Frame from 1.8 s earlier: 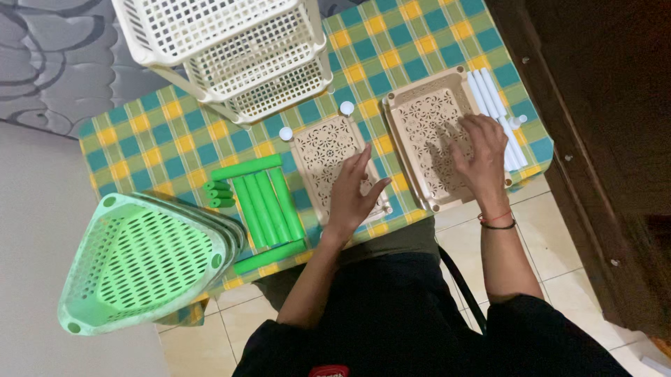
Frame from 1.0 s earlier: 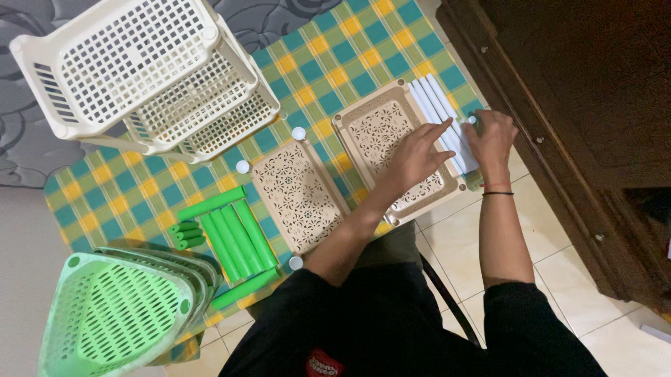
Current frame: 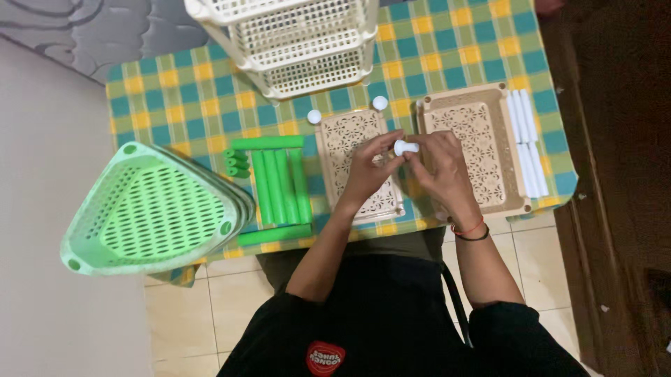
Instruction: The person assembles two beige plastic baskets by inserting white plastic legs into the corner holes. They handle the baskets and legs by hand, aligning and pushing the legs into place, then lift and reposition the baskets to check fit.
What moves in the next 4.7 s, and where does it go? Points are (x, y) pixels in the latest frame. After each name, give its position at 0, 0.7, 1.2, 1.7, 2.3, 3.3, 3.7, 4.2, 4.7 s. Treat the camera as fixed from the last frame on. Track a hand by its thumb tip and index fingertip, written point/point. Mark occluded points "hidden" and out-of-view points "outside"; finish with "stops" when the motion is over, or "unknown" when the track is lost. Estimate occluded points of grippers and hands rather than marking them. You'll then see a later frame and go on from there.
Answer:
short white flared foot: (406, 148) (337, 163) (331, 162) (341, 164) (344, 162) (381, 186) (399, 210) stops
left hand: (404, 157)/(401, 132) (347, 171)/(332, 145) (348, 169)/(334, 144) (353, 169)/(339, 143) (354, 171)/(340, 144) (380, 194)/(384, 169) (399, 217)/(405, 188) (399, 220)/(412, 185) (400, 214)/(411, 177)
right hand: (409, 156)/(410, 140) (350, 166)/(344, 152) (349, 168)/(345, 157) (356, 170)/(355, 157) (357, 168)/(358, 149) (384, 196)/(386, 177) (407, 218)/(401, 197) (408, 220)/(405, 204) (408, 221)/(405, 206)

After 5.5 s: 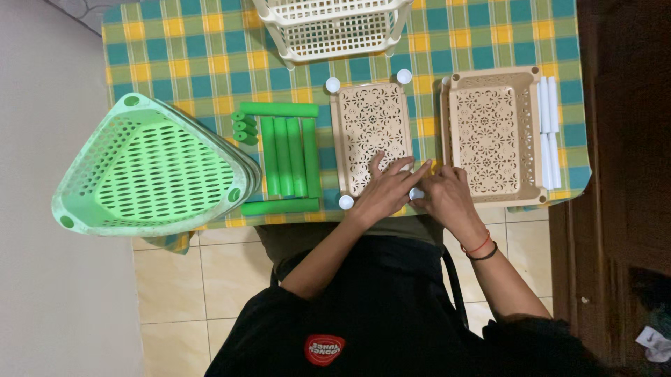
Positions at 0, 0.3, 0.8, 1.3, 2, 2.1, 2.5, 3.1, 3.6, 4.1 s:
beige perforated basket: (373, 139) (373, 140) (373, 139) (370, 140) (372, 153) (376, 156) (384, 147) (390, 121) (374, 118) (353, 117)
short white flared foot: (416, 195) (416, 194) (414, 195) (405, 211) (393, 235) (386, 242) (377, 221) (319, 153) (283, 129) (261, 129)
left hand: (408, 198)/(429, 162) (404, 207)/(422, 161) (359, 175)/(332, 140) (361, 168)/(331, 138) (341, 181)/(330, 139) (337, 182)/(334, 139) (280, 139)/(312, 118) (349, 174)/(317, 139) (307, 151)/(292, 128) (287, 151)/(270, 128)
right hand: (416, 206)/(418, 189) (414, 206)/(417, 190) (406, 205)/(407, 176) (381, 160)/(404, 128) (428, 127)/(446, 95) (428, 126)/(440, 90) (447, 118)/(461, 86) (453, 120)/(487, 102) (432, 139)/(461, 112) (430, 128)/(439, 92)

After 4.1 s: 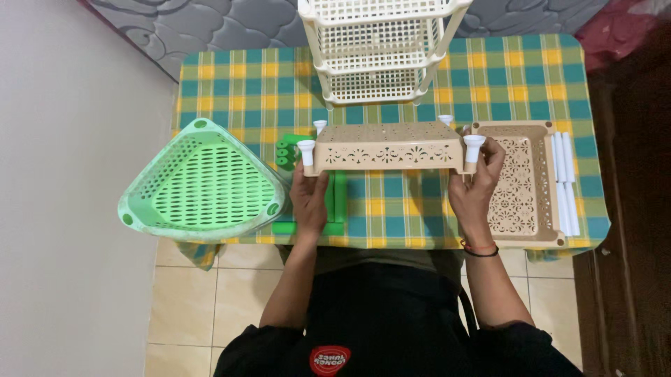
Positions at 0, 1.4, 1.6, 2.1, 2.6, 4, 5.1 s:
beige perforated basket: (388, 149) (404, 155) (396, 155) (383, 143) (392, 148) (401, 152) (392, 147)
short white flared foot: (306, 152) (321, 131) (331, 128) (362, 111) (396, 113) hidden (459, 189)
left hand: (325, 174)/(312, 153) (379, 155)/(375, 135) (368, 155)/(356, 141) (358, 162)/(296, 143) (360, 156)/(375, 135) (332, 158)/(333, 160) (300, 158)/(324, 156)
right hand: (456, 164)/(466, 133) (446, 154)/(527, 131) (431, 154)/(471, 112) (427, 151)/(437, 121) (414, 157)/(424, 125) (462, 150)/(467, 133) (503, 153)/(460, 146)

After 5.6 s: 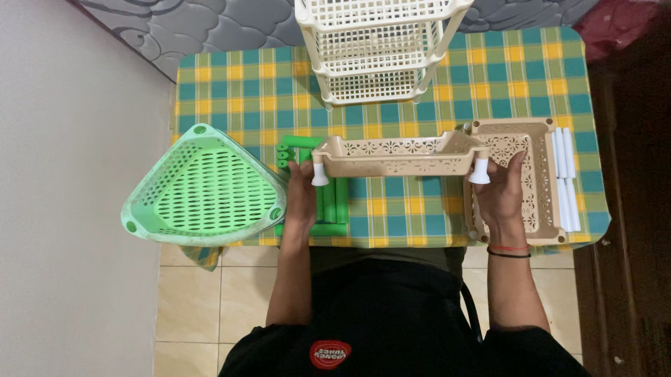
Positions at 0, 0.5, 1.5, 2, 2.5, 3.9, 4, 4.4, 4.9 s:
beige perforated basket: (398, 157) (382, 153) (371, 167) (372, 172) (393, 180) stops
short white flared foot: (480, 172) (451, 199) hidden hidden hidden hidden hidden hidden hidden
left hand: (289, 162)/(322, 157) (308, 200)/(313, 159) (325, 180)/(328, 164) (322, 167)/(329, 157) (365, 161)/(363, 147) (363, 196)/(360, 171) (362, 198)/(362, 174) (358, 202)/(363, 175) (362, 198)/(364, 173)
right hand: (526, 157)/(470, 160) (490, 164)/(448, 168) (414, 216)/(449, 184) (427, 205)/(440, 182) (427, 208)/(429, 198) (424, 201)/(432, 181) stops

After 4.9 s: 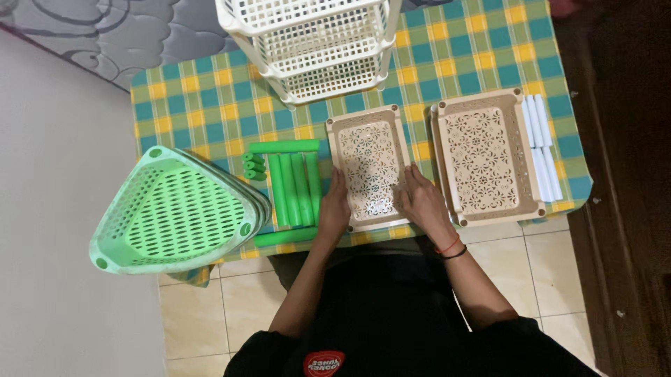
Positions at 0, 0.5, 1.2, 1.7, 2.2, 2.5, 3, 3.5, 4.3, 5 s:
white plastic tube: (553, 174) (553, 174) (551, 163) (565, 164) (588, 164) (583, 157) (470, 143) (370, 161) (408, 173) (367, 156)
left hand: (343, 192)/(340, 167) (342, 191)/(340, 169) (366, 186)/(361, 159) (562, 155)/(572, 130) (571, 146)/(574, 137) (559, 145)/(564, 127) (441, 146)/(433, 121) (347, 172)/(330, 151) (413, 182)/(402, 158) (351, 161)/(335, 139)
right hand: (404, 190)/(408, 169) (461, 164)/(466, 146) (553, 167)/(556, 161) (567, 172)/(572, 162) (601, 176)/(620, 170) (602, 177)/(616, 171) (500, 154)/(508, 139) (389, 169)/(399, 144) (373, 190)/(374, 172) (394, 167)/(391, 157)

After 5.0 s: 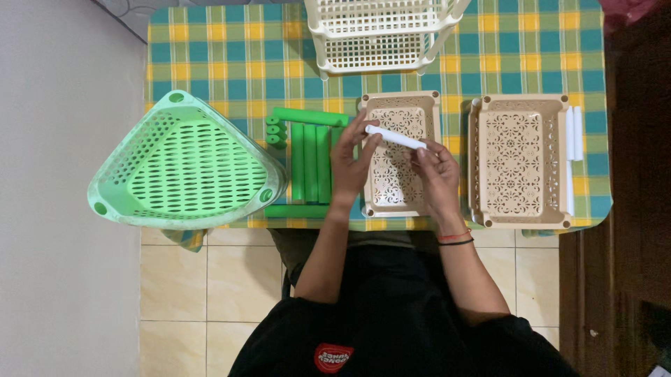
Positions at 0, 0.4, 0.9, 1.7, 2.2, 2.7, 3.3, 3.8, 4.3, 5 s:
white plastic tube: (395, 137) (393, 118) (372, 80) (366, 81) (364, 81) (367, 81) (370, 89) stops
white plastic tube: (570, 187) (570, 187) (570, 187) (570, 187) (570, 187) (570, 187) (570, 187) (570, 187) (575, 185) (584, 168)
left hand: (380, 138)/(369, 112) (374, 134)/(373, 114) (363, 99)/(362, 84) (363, 98)/(358, 85) (361, 98)/(357, 87) (364, 99)/(359, 87) (404, 120)/(400, 111) (530, 148)/(535, 130) (569, 172)/(575, 154) (561, 166)/(569, 137)
right hand: (419, 153)/(418, 142) (405, 120)/(410, 107) (370, 87)/(372, 82) (366, 91)/(366, 83) (364, 92)/(365, 82) (367, 93)/(368, 81) (460, 126)/(465, 107) (587, 174)/(595, 165) (580, 202)/(587, 196) (597, 191)/(603, 177)

